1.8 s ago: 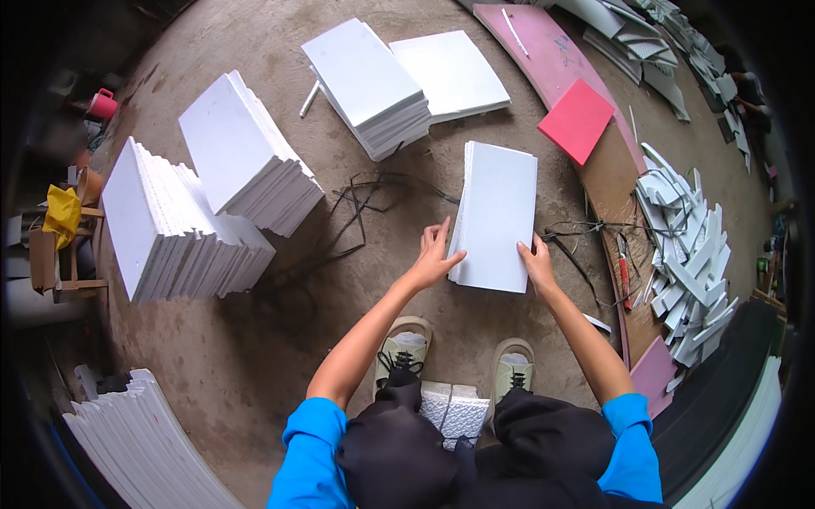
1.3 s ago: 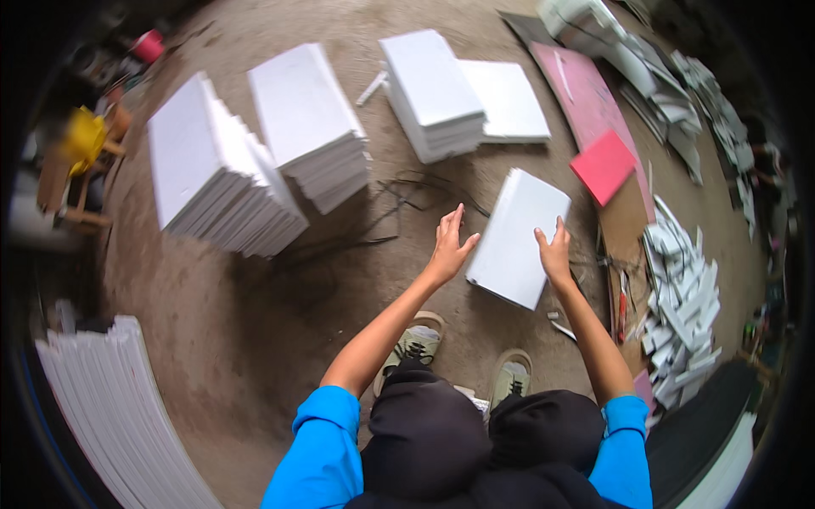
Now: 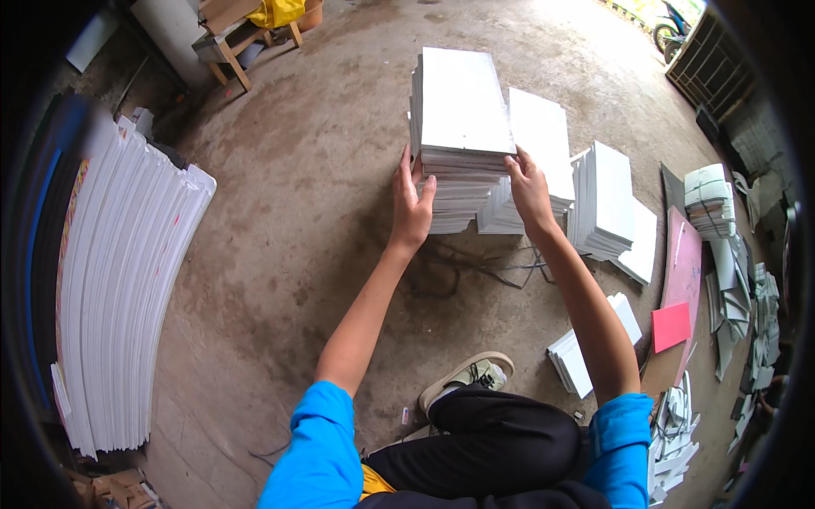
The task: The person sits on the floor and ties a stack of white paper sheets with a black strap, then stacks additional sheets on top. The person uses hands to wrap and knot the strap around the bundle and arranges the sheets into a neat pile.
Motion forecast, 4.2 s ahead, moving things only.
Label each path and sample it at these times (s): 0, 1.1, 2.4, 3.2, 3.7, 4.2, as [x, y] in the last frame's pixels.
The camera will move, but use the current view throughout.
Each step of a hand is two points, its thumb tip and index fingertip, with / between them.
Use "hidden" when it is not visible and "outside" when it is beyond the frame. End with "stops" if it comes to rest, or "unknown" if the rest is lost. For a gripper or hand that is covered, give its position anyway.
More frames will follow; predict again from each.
bunch of white foam sheets: [463, 104] [634, 318] [622, 335] [622, 335] [622, 335] hidden
bunch of white foam sheets: hidden [488, 129] [457, 119] [460, 125] [601, 236] [626, 343]
left hand: [434, 177]/[408, 147] [603, 328]/[605, 295] [428, 192]/[406, 158] [421, 184]/[405, 161] [568, 262]/[554, 214] [598, 352]/[604, 318]
right hand: [508, 157]/[516, 147] [634, 349]/[639, 341] [495, 173]/[513, 160] [505, 164]/[515, 166] [617, 284]/[623, 269] [621, 362]/[625, 362]

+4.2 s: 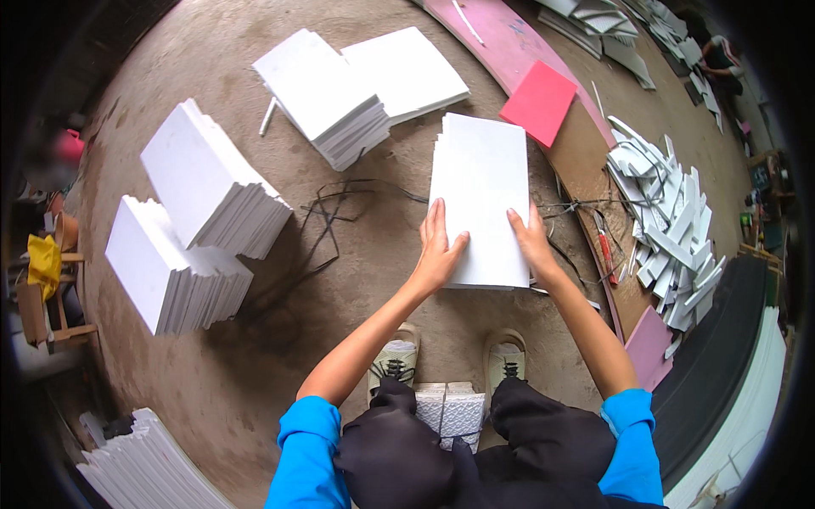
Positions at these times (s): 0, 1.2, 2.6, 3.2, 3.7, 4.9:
stack of white foam sheets: [481, 285] [481, 285] [481, 285] [481, 285] [481, 285] [471, 210]
bunch of white foam sheets: [481, 201] [452, 223] [452, 223] hidden hidden hidden
bunch of white foam sheets: [140, 261] [140, 261] [150, 273] [405, 219] [507, 207] hidden
left hand: [466, 236]/[437, 196] [186, 332]/[159, 331] [159, 343]/[168, 328] [392, 267]/[343, 208] [484, 225]/[453, 181] [419, 219]/[411, 211]
right hand: [509, 211]/[519, 197] [192, 271]/[192, 235] [180, 252]/[193, 232] [441, 205]/[460, 166] [541, 188]/[544, 174] [465, 192]/[477, 153]

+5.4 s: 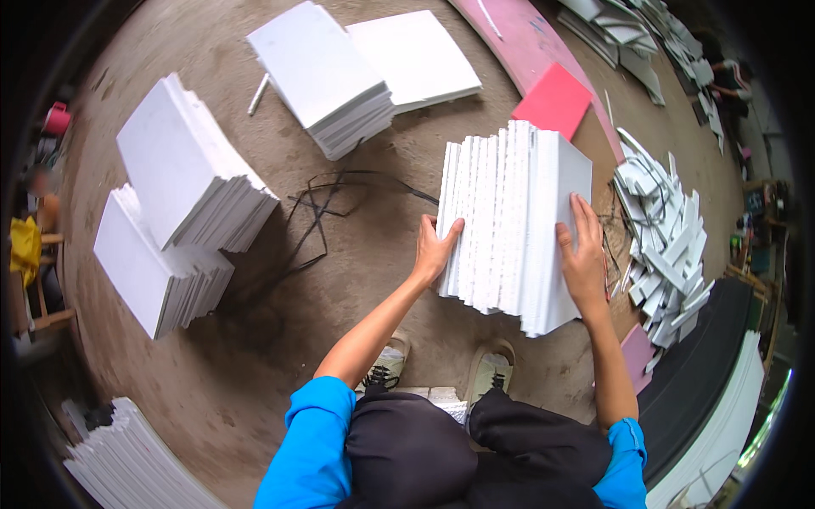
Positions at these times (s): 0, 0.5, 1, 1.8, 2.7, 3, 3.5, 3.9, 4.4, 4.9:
stack of white foam sheets: [512, 224] [481, 226] [461, 229] [465, 229] [465, 233] [469, 229] [465, 229] [463, 229] [454, 229] [461, 225]
left hand: [464, 220]/[440, 221] [456, 241]/[404, 199] [457, 252]/[407, 182] [499, 231]/[424, 178] [499, 237]/[426, 183] [496, 232]/[425, 178] [484, 227]/[422, 177] [466, 221]/[414, 177] [455, 223]/[409, 180] [450, 232]/[423, 178]
right hand: [553, 228]/[579, 196] [530, 240]/[550, 210] [498, 242]/[527, 218] [526, 231]/[537, 212] [499, 241]/[530, 216] [498, 240]/[543, 207] [484, 242]/[540, 200] [482, 246]/[534, 198] [453, 248]/[503, 198] [455, 245]/[508, 195]

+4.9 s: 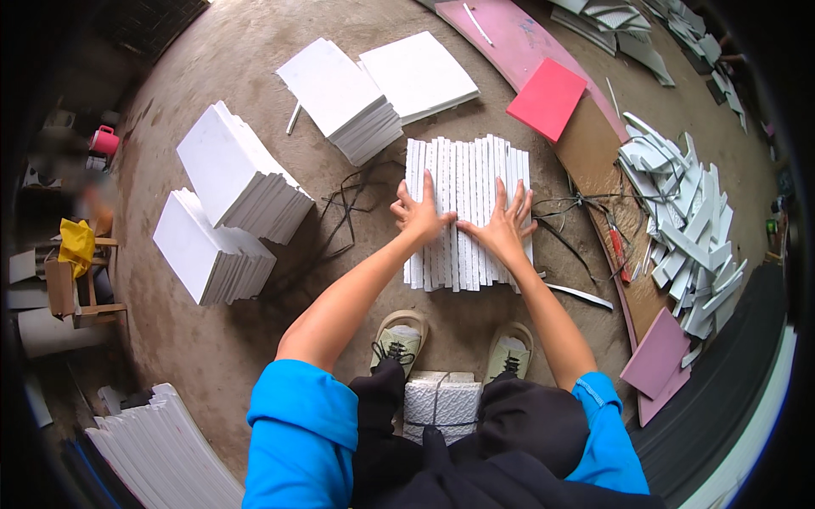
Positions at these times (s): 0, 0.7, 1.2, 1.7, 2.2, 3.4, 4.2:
stack of white foam sheets: [467, 213] [470, 213] [470, 214] [467, 214] [475, 214] [462, 200] [445, 258]
left hand: [456, 219]/[428, 173] [447, 221]/[425, 174] [445, 218]/[413, 186] [434, 213]/[416, 188] [438, 216]/[413, 197] [401, 224]/[379, 207] [215, 314]/[204, 306]

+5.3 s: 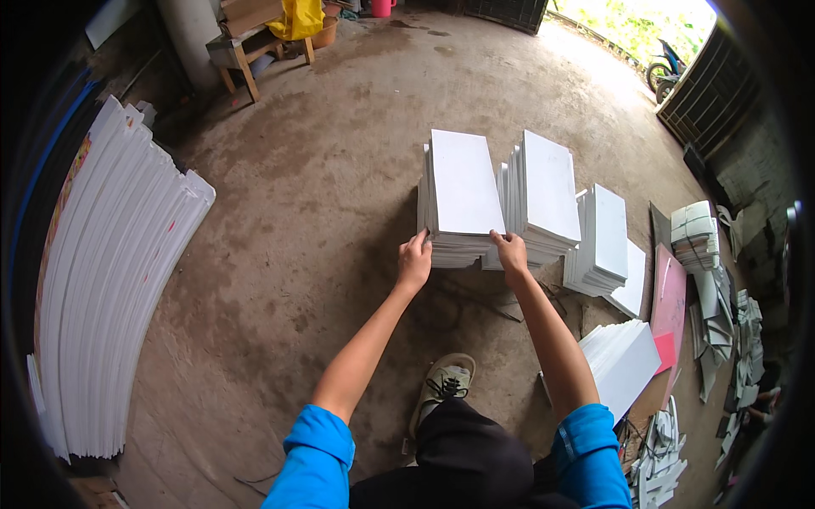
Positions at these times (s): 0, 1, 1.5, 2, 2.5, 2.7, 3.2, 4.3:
bunch of white foam sheets: [465, 183] [663, 336] [623, 371] [628, 377] [637, 377] stops
left hand: [434, 241]/[432, 230] [651, 332]/[636, 279] [616, 366]/[616, 341] [617, 373]/[622, 336] [563, 289]/[557, 274] [453, 251]/[449, 239] [435, 249]/[430, 231] [432, 235]/[427, 222]
right hand: [495, 230]/[502, 238] [674, 349]/[663, 338] [624, 380]/[615, 381] [627, 383]/[620, 389] [590, 336]/[598, 322] [517, 300]/[520, 286] [494, 244]/[498, 240] [500, 234]/[499, 234]

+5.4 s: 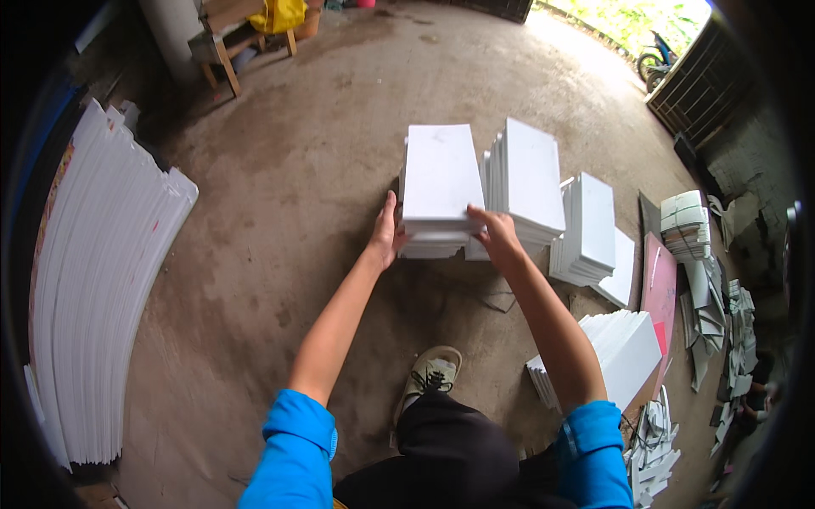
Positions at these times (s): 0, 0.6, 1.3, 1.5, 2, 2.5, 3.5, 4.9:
bunch of white foam sheets: [442, 176] [692, 303] [675, 354] [664, 349] [629, 359] [638, 370] stops
left hand: [396, 194]/[414, 201] [672, 319]/[670, 269] [644, 358]/[661, 319] [657, 349]/[646, 313] [625, 365]/[614, 331] [589, 288]/[578, 259] [412, 244]/[399, 219] [379, 201]/[395, 201]
right hand: [472, 209]/[468, 217] [686, 333]/[690, 314] [652, 375]/[672, 365] [666, 368]/[658, 364] [631, 374]/[627, 382] [580, 304]/[592, 286] [465, 234]/[472, 224] [471, 206]/[465, 210]

